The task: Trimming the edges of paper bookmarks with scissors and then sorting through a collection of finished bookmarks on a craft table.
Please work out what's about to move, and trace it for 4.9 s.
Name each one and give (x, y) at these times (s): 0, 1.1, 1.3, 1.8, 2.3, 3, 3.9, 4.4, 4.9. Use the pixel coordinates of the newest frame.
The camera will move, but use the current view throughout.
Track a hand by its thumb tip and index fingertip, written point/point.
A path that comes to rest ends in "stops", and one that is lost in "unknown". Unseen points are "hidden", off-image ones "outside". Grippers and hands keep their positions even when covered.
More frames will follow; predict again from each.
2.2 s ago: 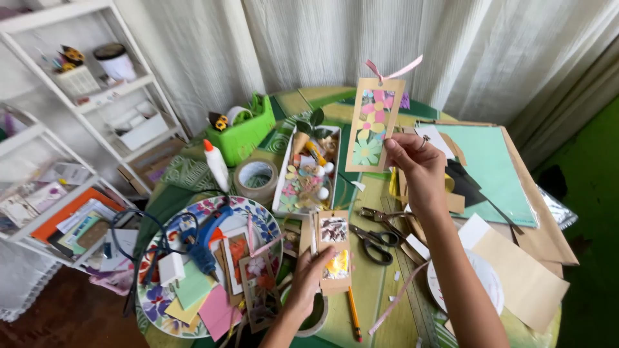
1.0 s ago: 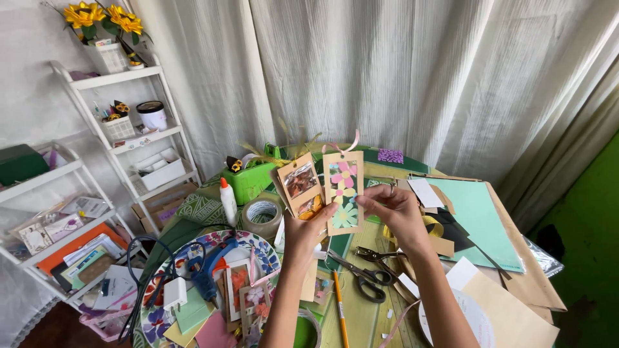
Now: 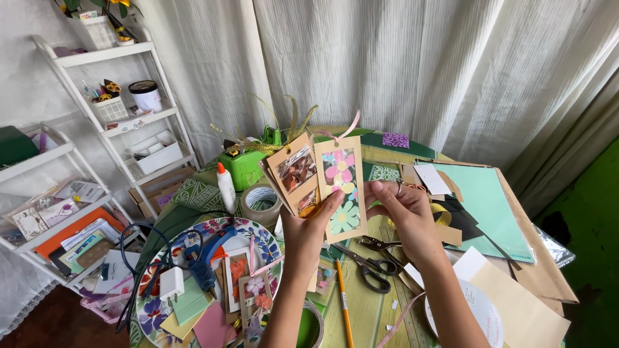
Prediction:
flower bookmark with pink ribbon: (341, 189) (356, 186) (348, 194) (326, 210) (337, 186) (333, 196) (332, 191) (346, 191) (354, 194)
stack of butterfly bookmarks: (299, 180) (251, 272) (252, 284) (251, 289) stops
large black-handled scissors: (364, 265) (364, 265) (364, 265) (364, 265) (366, 268) (367, 279) (380, 288) (383, 290) (387, 290)
left hand: (351, 192)/(317, 168) (257, 270)/(252, 258) (257, 279)/(245, 260) (333, 253)/(310, 207) (350, 215)/(344, 178) (356, 242)/(341, 187) (359, 248)/(350, 194) (368, 246)/(362, 197) (376, 248)/(369, 200)
right hand: (376, 185)/(359, 189) (369, 198)/(370, 200) (362, 206)/(363, 205) (345, 224)/(342, 219) (388, 282)/(374, 262) (378, 292)/(372, 270) (374, 322)/(357, 280) (380, 322)/(361, 280) (382, 316)/(365, 268)

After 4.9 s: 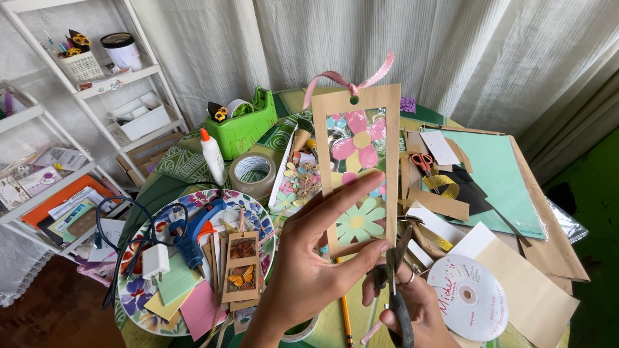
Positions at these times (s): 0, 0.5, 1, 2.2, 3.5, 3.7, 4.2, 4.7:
flower bookmark with pink ribbon: (359, 171) (362, 172) (365, 172) (351, 177) (377, 187) (377, 188) (376, 187) (349, 198)
large black-handled scissors: (394, 282) (396, 281) (394, 277) (388, 269) (403, 269) (401, 268) (402, 265) (389, 273)
left hand: (385, 240)/(379, 180) (388, 239)/(385, 181) (387, 237)/(385, 180) (384, 226)/(373, 190) (400, 232)/(387, 188) (400, 232)/(387, 189) (401, 232)/(388, 189) (380, 223)/(367, 195)
right hand: (388, 313)/(367, 253) (391, 315)/(369, 256) (386, 310)/(370, 260) (372, 302)/(366, 266) (387, 303)/(377, 273) (386, 302)/(378, 277) (387, 300)/(381, 284) (376, 305)/(367, 270)

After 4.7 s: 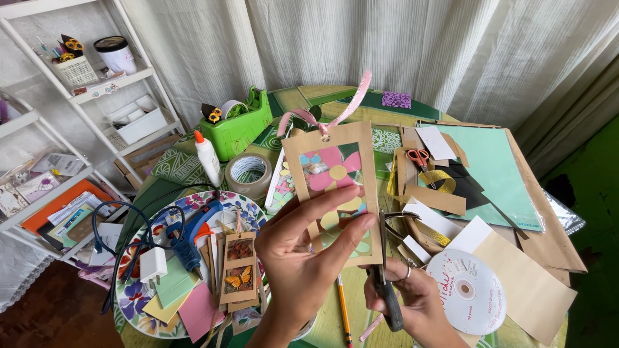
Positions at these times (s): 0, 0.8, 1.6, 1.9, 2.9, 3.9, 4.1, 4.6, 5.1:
flower bookmark with pink ribbon: (338, 196) (367, 205) (369, 208) (365, 206) (362, 206) (363, 205) (364, 207) (363, 205) (359, 210)
large black-handled scissors: (384, 270) (400, 263) (404, 267) (403, 266) (401, 264) (402, 265) (402, 263) (400, 259) (396, 259)
left hand: (369, 220)/(355, 193) (393, 223)/(379, 195) (395, 228)/(383, 196) (393, 226)/(378, 195) (392, 223)/(375, 194) (391, 224)/(375, 195) (393, 225)/(377, 197) (391, 224)/(375, 195) (382, 223)/(372, 201)
right hand: (370, 302)/(361, 267) (386, 298)/(373, 257) (394, 303)/(375, 251) (393, 302)/(374, 251) (390, 302)/(371, 260) (392, 303)/(374, 259) (388, 300)/(371, 257) (384, 294)/(370, 250) (380, 291)/(371, 262)

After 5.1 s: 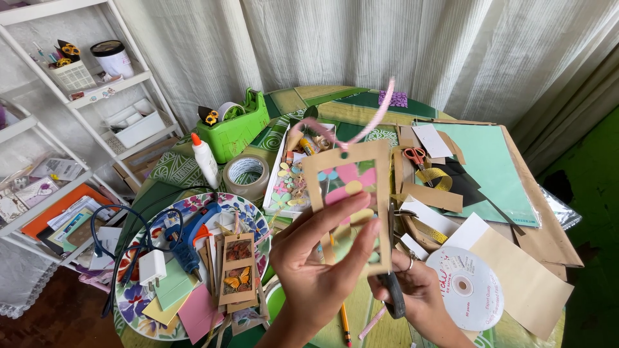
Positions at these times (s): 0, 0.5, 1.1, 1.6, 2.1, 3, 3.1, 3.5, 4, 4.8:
flower bookmark with pink ribbon: (351, 209) (348, 220) (365, 223) (365, 224) (354, 227) (372, 236) stops
large black-handled scissors: (392, 257) (393, 261) (401, 257) (400, 256) (391, 261) (405, 258) stops
left hand: (374, 221)/(363, 200) (377, 228)/(362, 195) (395, 227)/(381, 193) (394, 227)/(379, 192) (377, 224)/(363, 197) (393, 229)/(381, 203) stops
right hand: (375, 289)/(367, 261) (382, 302)/(364, 266) (387, 294)/(374, 258) (380, 289)/(372, 254) (379, 297)/(371, 254) (382, 288)/(380, 243) (383, 288)/(381, 245) (382, 287)/(379, 246) (388, 286)/(380, 247) (386, 283)/(381, 248)

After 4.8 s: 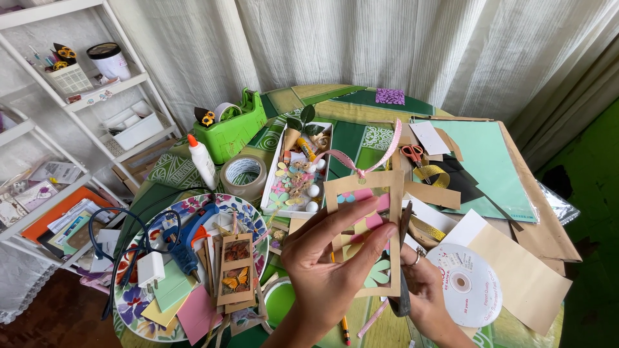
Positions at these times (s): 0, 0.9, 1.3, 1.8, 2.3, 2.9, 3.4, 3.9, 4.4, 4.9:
flower bookmark with pink ribbon: (367, 235) (366, 241) (367, 243) (366, 240) (367, 240) (367, 240) (360, 235) (347, 214) (341, 216) (355, 221)
large black-handled scissors: (402, 253) (406, 255) (404, 258) (403, 254) (405, 256) (406, 252) (407, 248) (400, 211) (402, 211) (423, 222)
left hand: (389, 226)/(374, 202) (391, 231)/(375, 201) (390, 232)/(375, 203) (392, 230)/(373, 199) (393, 231)/(377, 199) (393, 231)/(377, 201) (388, 229)/(368, 194) (325, 198)/(358, 180) (340, 186)/(349, 162) (363, 197)/(357, 163)
right hand: (383, 282)/(379, 247) (383, 289)/(384, 239) (386, 288)/(382, 239) (382, 284)/(381, 239) (385, 288)/(384, 240) (385, 286)/(385, 241) (397, 281)/(387, 236) (387, 231)/(380, 215) (391, 230)/(377, 216) (379, 253)/(385, 226)

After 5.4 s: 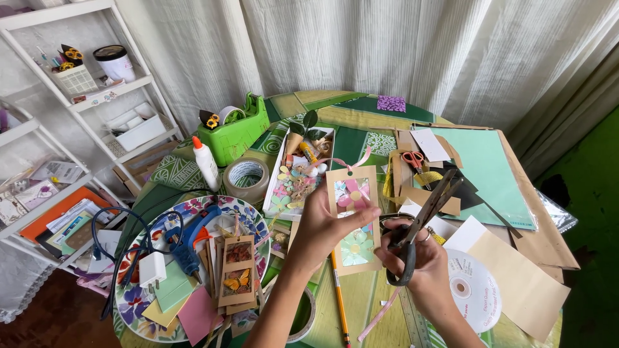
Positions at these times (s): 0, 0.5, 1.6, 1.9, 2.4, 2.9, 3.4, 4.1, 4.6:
flower bookmark with pink ribbon: (355, 221) (353, 229) (346, 232) (349, 230) stops
large black-handled scissors: (418, 226) (422, 229) (383, 252) (384, 249) (387, 247) stops
left hand: (378, 212)/(369, 198) (371, 205)/(337, 236) (364, 209)/(366, 212) (369, 207)/(365, 218) (368, 204)/(366, 210) (370, 206)/(371, 206) stops
right hand: (379, 252)/(386, 228) (388, 254)/(390, 228) (369, 284)/(362, 255) (371, 281)/(363, 250) (372, 276)/(362, 245) (374, 279)/(363, 252) (376, 279)/(364, 247) stops

